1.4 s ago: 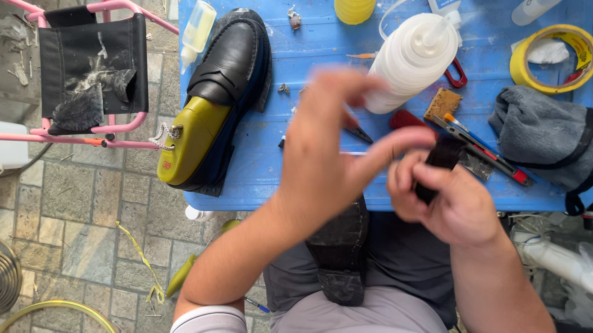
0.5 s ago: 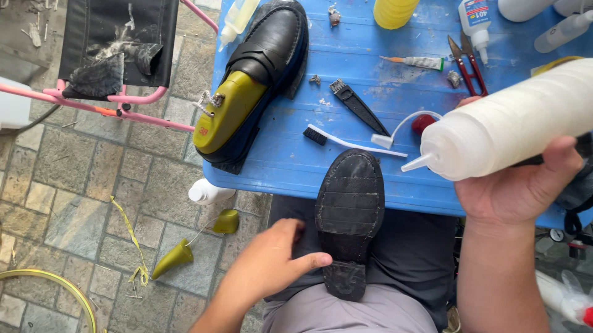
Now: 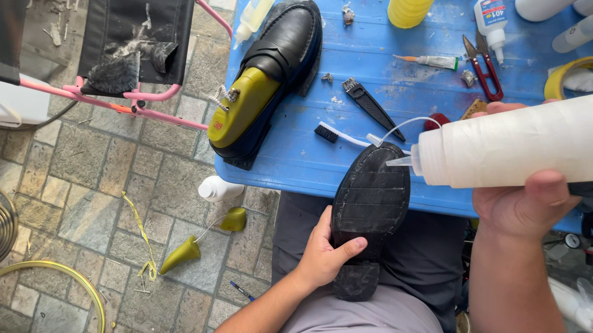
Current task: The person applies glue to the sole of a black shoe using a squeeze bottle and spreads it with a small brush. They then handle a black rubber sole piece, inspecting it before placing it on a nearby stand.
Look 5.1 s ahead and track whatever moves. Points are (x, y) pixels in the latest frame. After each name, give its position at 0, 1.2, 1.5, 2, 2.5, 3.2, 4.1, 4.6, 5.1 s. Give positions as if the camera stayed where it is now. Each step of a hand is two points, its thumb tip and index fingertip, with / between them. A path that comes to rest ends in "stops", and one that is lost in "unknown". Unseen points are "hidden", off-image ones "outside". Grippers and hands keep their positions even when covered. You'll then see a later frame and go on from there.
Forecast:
white squeeze glue bottle: (514, 146) (511, 155) (515, 169) (504, 158) (514, 196) (509, 239) (502, 169) (470, 54) (446, 52)
black shoe with worn sole: (367, 218) (370, 215) (370, 213) (369, 215) (368, 216) (366, 218) (365, 215) (338, 209) (331, 204)
black glue-spreading brush: (580, 190) (570, 205) (569, 207) (566, 209) hidden hidden hidden (448, 106) (439, 104)
left hand: (363, 241)/(358, 210) (359, 235)/(356, 211) (322, 214)/(359, 204) (324, 215)/(355, 208) (324, 216)/(353, 208) (323, 215)/(354, 207) (323, 213)/(353, 209) (301, 217)/(325, 193) (295, 212)/(326, 196)
right hand: (545, 177)/(535, 122) (505, 179)/(545, 129) (514, 188)/(562, 138) (489, 177)/(536, 130) (512, 215)/(558, 171) (502, 256)/(550, 209) (568, 200)/(510, 147) (493, 64)/(434, 45) (459, 62)/(386, 71)

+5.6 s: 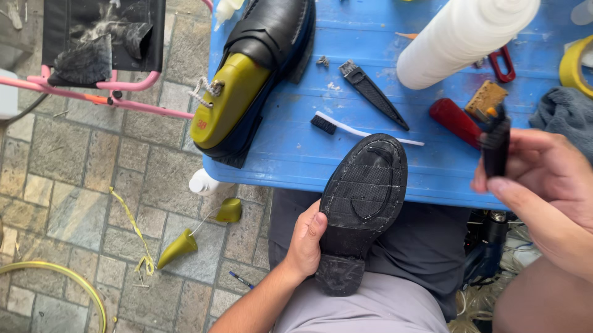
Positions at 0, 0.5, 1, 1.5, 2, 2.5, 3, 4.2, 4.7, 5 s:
black shoe with worn sole: (359, 211) (367, 211) (368, 208) (368, 207) (364, 205) (363, 206) (363, 207) (351, 189) (341, 178) (344, 180)
black glue-spreading brush: (496, 146) (512, 126) (461, 105) (473, 108) (472, 141) (501, 158) (509, 175) (491, 201) (472, 202) (492, 179)
left hand: (320, 214)/(349, 199) (334, 215)/(358, 198) (334, 212)/(356, 196) (335, 212)/(358, 203) (331, 209)/(357, 204) (329, 211)/(356, 203) (329, 214)/(355, 205) (318, 212)/(350, 191) (306, 201)/(341, 183) (308, 199)/(352, 188)
right hand: (502, 184)/(495, 142) (548, 123)/(556, 109) (451, 113)/(460, 89) (459, 107)/(470, 90) (467, 135)/(485, 135) (491, 150)/(513, 150) (500, 169)/(526, 174) (491, 194)/(516, 192) (471, 198)/(498, 197) (492, 180)/(517, 180)

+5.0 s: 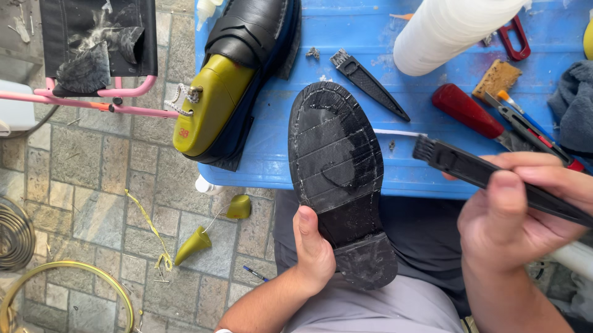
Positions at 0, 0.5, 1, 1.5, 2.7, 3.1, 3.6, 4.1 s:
black shoe with worn sole: (339, 185) (340, 185) (341, 184) (342, 185) (344, 223) (352, 226) (354, 221) (321, 193)
black glue-spreading brush: (500, 180) (498, 188) (495, 185) (500, 182) (378, 193) (379, 175) (477, 182) (471, 162)
left hand: (301, 209)/(350, 191) (299, 208)/(356, 200) (298, 209)/(359, 197) (300, 211)/(356, 202) (300, 192)/(351, 206) (310, 194)/(357, 207) (306, 199)/(350, 206) (274, 207)/(309, 183)
right hand: (500, 182)/(530, 181) (505, 186)/(534, 181) (496, 188)/(526, 184) (501, 197)/(534, 187) (384, 221)/(359, 171) (380, 192)/(378, 158) (446, 173)/(469, 153) (558, 103)/(467, 108)

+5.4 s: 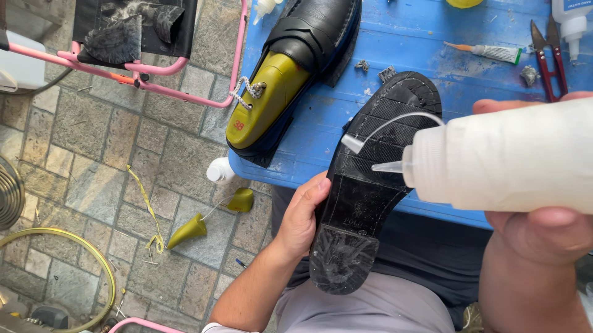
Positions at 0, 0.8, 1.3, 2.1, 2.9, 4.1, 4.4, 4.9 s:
white squeeze glue bottle: (510, 155) (498, 159) (506, 143) (533, 94) (541, 121) (533, 65) stops
black shoe with worn sole: (372, 178) (371, 183) (376, 183) (379, 186) (374, 181) (339, 216) (343, 224) (350, 224)
black glue-spreading brush: hidden hidden hidden (534, 150) (535, 173) (503, 189) (558, 184) (548, 184)
left hand: (324, 179)/(357, 170) (328, 179)/(361, 173) (329, 184)/(364, 176) (327, 190)/(364, 182) (322, 184)/(357, 178) (284, 208)/(316, 204) (294, 212)/(323, 206) (303, 212)/(330, 206)
right hand: (549, 212)/(555, 108) (473, 209)/(518, 131) (489, 184)/(534, 120) (559, 138)/(525, 81) outside/(536, 103) (577, 168)/(526, 171) outside/(591, 185) outside/(571, 175)

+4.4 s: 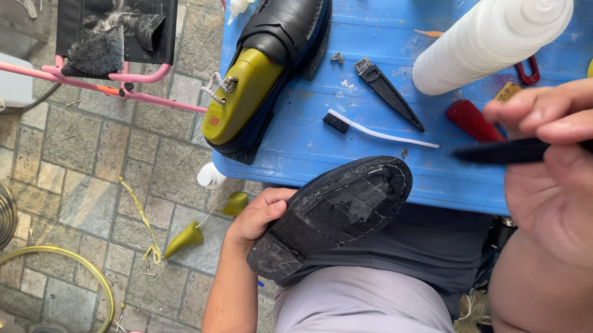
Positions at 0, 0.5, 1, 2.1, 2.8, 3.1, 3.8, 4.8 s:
black shoe with worn sole: (332, 215) (339, 214) (337, 217) (334, 220) (335, 222) (336, 218) (339, 225) (339, 228)
black glue-spreading brush: (521, 151) (513, 153) (476, 127) (439, 144) (485, 131) (484, 131) (417, 140) (401, 157)
left hand: (282, 205)/(312, 199) (292, 205)/(319, 199) (289, 206)/(317, 200) (295, 205)/(321, 203) (294, 207)/(319, 208) (293, 204)/(320, 204) (303, 205)/(325, 212) (311, 205)/(331, 213)
right hand: (581, 150)/(550, 149) (558, 144)/(535, 144) (481, 117)/(491, 120) (434, 155)/(432, 134) (477, 130)/(495, 117) (466, 142)/(481, 121) (416, 138)/(424, 120) (400, 161)/(399, 143)

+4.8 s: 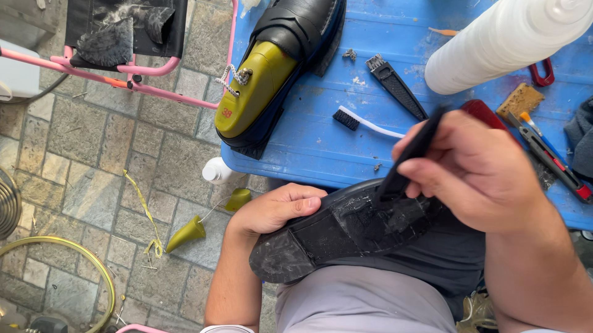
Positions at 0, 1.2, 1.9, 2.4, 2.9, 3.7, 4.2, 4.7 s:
white squeeze glue bottle: (506, 43) (506, 43) (506, 43) (506, 43) (506, 43) (506, 43) (500, 38) (471, 111)
black shoe with worn sole: (345, 227) (356, 215) (356, 219) (355, 209) (362, 197) (316, 156) (325, 149) (351, 150)
black glue-spreading brush: (411, 155) (411, 121) (398, 144) (447, 154) (436, 209) (487, 155) (451, 111) hidden
left hand: (318, 203)/(338, 211) (335, 184)/(350, 203) (336, 185)/(351, 204) (329, 178)/(348, 193) (328, 175)/(351, 186) (262, 165)/(298, 159) (268, 158)/(309, 158) (300, 149)/(339, 151)
right hand: (410, 160)/(410, 141) (403, 135)/(406, 118) (395, 152)/(397, 132) (439, 154)/(467, 133) (412, 202)/(441, 183) (586, 123)/(487, 117) (513, 49)/(456, 41) (543, 151)/(497, 85)

